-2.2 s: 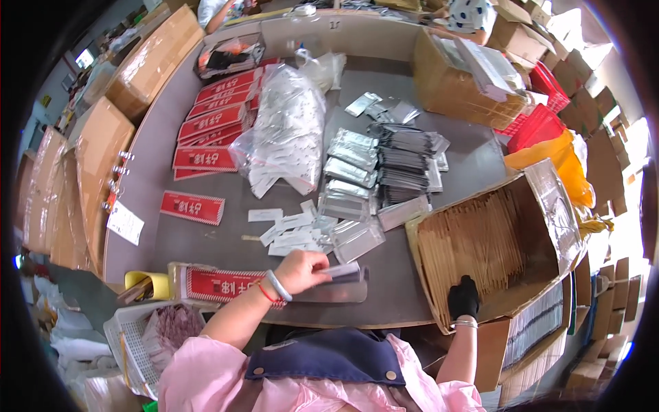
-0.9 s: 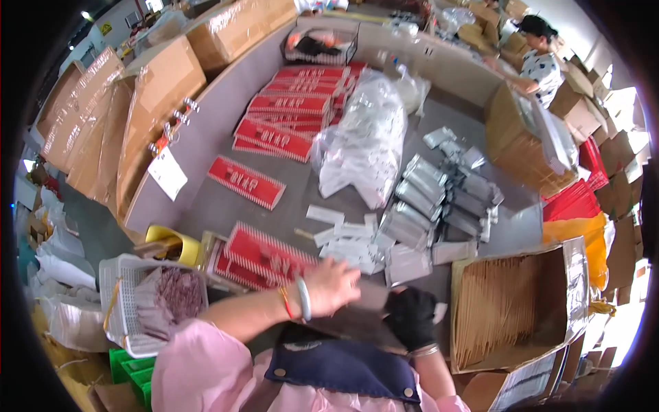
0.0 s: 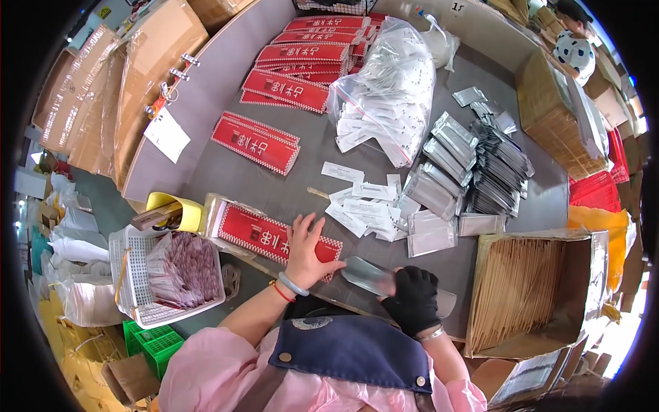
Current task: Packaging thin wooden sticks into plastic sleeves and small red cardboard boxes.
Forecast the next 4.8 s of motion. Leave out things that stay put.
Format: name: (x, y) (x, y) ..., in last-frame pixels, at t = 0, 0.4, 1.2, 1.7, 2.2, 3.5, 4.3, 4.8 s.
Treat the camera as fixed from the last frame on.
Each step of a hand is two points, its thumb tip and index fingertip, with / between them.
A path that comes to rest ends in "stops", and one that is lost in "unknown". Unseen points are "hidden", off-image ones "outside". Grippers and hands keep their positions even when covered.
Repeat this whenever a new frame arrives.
flat metal guide blade: (389, 285) (367, 274) (397, 280) (397, 280) (397, 280) (407, 275) (387, 280) (387, 280)
red printed sleeve: (273, 239) (273, 239) (273, 239) (273, 239) (290, 247) (261, 124) stops
pair of wooden chopsticks: hidden hidden hidden (451, 265) (389, 269) hidden hidden hidden
wipe and toothpick packets: hidden (433, 232) (431, 234) (376, 277) (376, 268) hidden hidden hidden
left hand: (340, 265)/(322, 220) (340, 232)/(344, 211) (412, 248)/(418, 236) (356, 277)/(362, 260) (350, 282)/(365, 251) (339, 264)/(321, 223) (354, 224)/(358, 218) (453, 227)/(452, 222)
right hand: (380, 299)/(393, 273) (396, 284)/(412, 262) (491, 310)/(495, 309) (474, 300)/(477, 290) (411, 280)/(415, 271) (406, 294)/(427, 270) (439, 286)/(453, 274) (490, 313)/(492, 311)

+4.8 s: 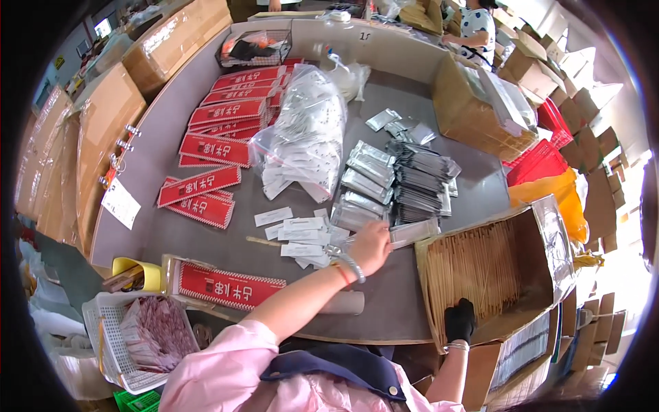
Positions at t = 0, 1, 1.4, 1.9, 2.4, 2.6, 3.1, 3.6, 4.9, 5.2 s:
flat metal guide blade: (342, 303) (342, 303) (342, 303) (342, 303) (342, 303) (342, 303) (351, 288) (342, 297) (323, 305) (317, 309)
red printed sleeve: (229, 288) (229, 288) (229, 288) (229, 288) (234, 292) (238, 292) (203, 244) (189, 222) stops
pair of wooden chopsticks: hidden (484, 262) (405, 264) (338, 295) (326, 301) hidden hidden hidden hidden hidden
wipe and toothpick packets: (412, 233) (358, 259) (354, 259) (316, 303) (325, 298) hidden hidden hidden hidden hidden
left hand: (386, 243)/(384, 239) (335, 270)/(343, 249) (334, 279)/(335, 270) (304, 312)/(305, 286) (307, 315)/(311, 286) (308, 310)/(319, 286) (267, 269)/(265, 267) (291, 301)/(273, 268) (294, 302)/(267, 264) (293, 301)/(267, 264)
right hand: (453, 309)/(455, 307) (462, 304)/(461, 303) (396, 294)/(396, 292) (375, 308)/(372, 297) (350, 303)/(352, 297) (317, 315)/(325, 294) (359, 309)/(371, 285) (351, 314)/(364, 294) (349, 321)/(358, 295) (349, 322)/(356, 297)

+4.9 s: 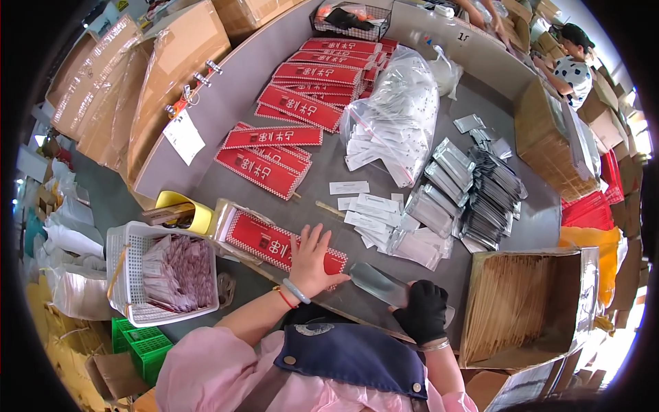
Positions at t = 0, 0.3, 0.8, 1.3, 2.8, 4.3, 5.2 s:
flat metal guide blade: (391, 289) (388, 292) (368, 283) (422, 289) (422, 289) (364, 282) (381, 288)
red printed sleeve: (278, 247) (278, 247) (278, 247) (278, 247) (301, 256) (276, 154) (276, 154)
wipe and toothpick packets: hidden hidden hidden (366, 220) (370, 284) hidden hidden
left hand: (343, 278)/(329, 233) (342, 277)/(328, 234) (353, 247)/(354, 218) (358, 222)/(358, 218) (362, 288)/(378, 267) (343, 275)/(330, 233) (395, 252)/(406, 236)
right hand: (392, 311)/(410, 288) (392, 313)/(408, 289) (380, 294)/(396, 274) (477, 325)/(484, 326) (370, 295)/(381, 277) (361, 298)/(376, 274) (484, 324)/(488, 324)

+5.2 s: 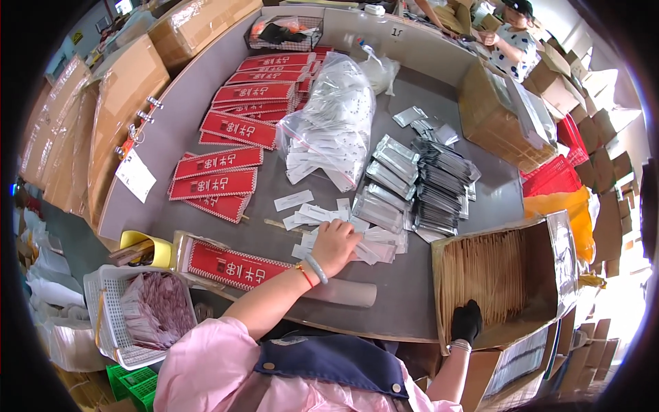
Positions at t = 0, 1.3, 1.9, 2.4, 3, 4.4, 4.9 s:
flat metal guide blade: (345, 293) (345, 293) (362, 290) (371, 290) stops
red printed sleeve: (237, 269) (251, 273) (241, 271) (200, 165) hidden hidden hidden
white printed paper slip: hidden (424, 90) (424, 90) (424, 90) (424, 90) (409, 73) (285, 190)
wipe and toothpick packets: (369, 250) (326, 287) hidden hidden hidden hidden hidden
left hand: (352, 256)/(360, 239) (318, 298)/(326, 270) (309, 295)/(317, 288) (230, 183)/(240, 141) (258, 161)/(251, 129) (262, 117)/(250, 102) (278, 160)/(280, 163)
right hand: (462, 309)/(466, 308) (336, 297)/(341, 286) (378, 313)/(390, 291) (413, 270)/(428, 255) (444, 106)/(447, 111) (429, 86)/(431, 83) (324, 146)/(324, 142)

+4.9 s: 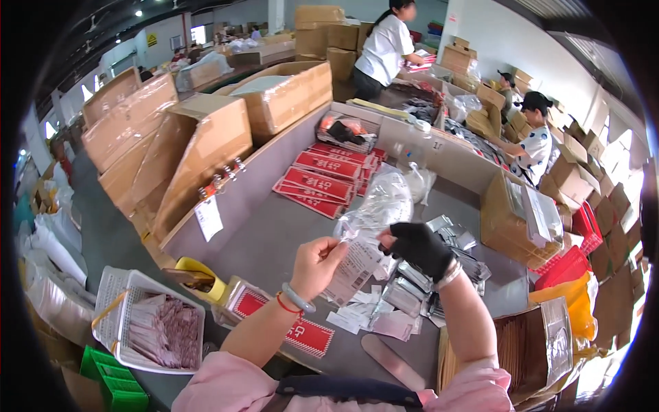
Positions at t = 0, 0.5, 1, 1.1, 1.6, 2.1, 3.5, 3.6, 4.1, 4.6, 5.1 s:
white printed paper slip: (352, 270) (337, 279) (337, 281) (336, 280) (328, 275) (254, 219) (237, 196) stops
left hand: (348, 249)/(346, 251) (326, 263)/(328, 262) (326, 268)/(328, 262) (326, 267)/(327, 262) (320, 262)/(323, 264) (245, 215)/(248, 220) (236, 204)/(230, 204) (249, 216)/(238, 209) (275, 396)/(272, 393) (296, 399)/(298, 400) (276, 383)/(276, 384)
right hand: (380, 246)/(378, 242) (356, 266)/(359, 271) (355, 259)/(357, 266) (354, 258)/(357, 266) (341, 253)/(344, 261) (263, 196)/(264, 188) (240, 180)/(230, 170) (265, 178)/(251, 158) (361, 334)/(355, 328) (354, 270)/(341, 288) outside

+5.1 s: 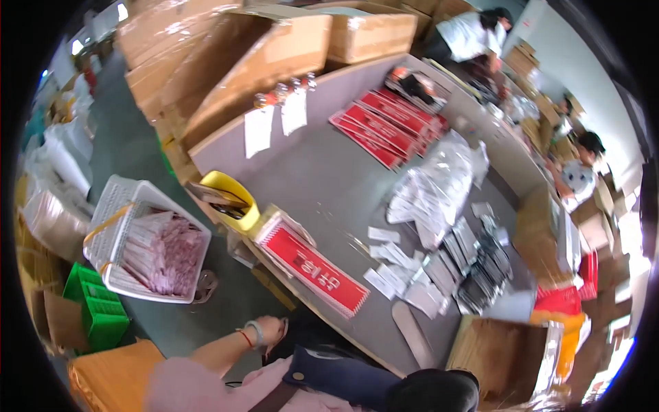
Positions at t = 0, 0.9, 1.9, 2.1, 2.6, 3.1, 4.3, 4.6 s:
flat metal guide blade: (414, 336) (414, 336) (398, 338) (394, 336) (370, 320) (388, 330) (388, 330) (392, 334)
red printed sleeve: (314, 268) (314, 268) (314, 268) (314, 268) (314, 268) (314, 268) (321, 280) (325, 282)
wipe and toothpick packets: hidden (419, 267) (425, 302) (425, 302) (425, 302) (422, 303) (376, 324) hidden
left hand: (281, 334)/(280, 334) (401, 259)/(403, 259) (353, 303)/(354, 271) (351, 306)/(347, 268) (363, 309)/(367, 272) (407, 300)/(417, 292) (355, 329)/(377, 308) (365, 326)/(381, 318)
right hand: outside (455, 382)/(460, 381) (395, 358)/(413, 344) (393, 354)/(410, 338) (369, 336)/(386, 314) (454, 379)/(460, 379) (396, 341)/(400, 336) (371, 339)/(393, 317)

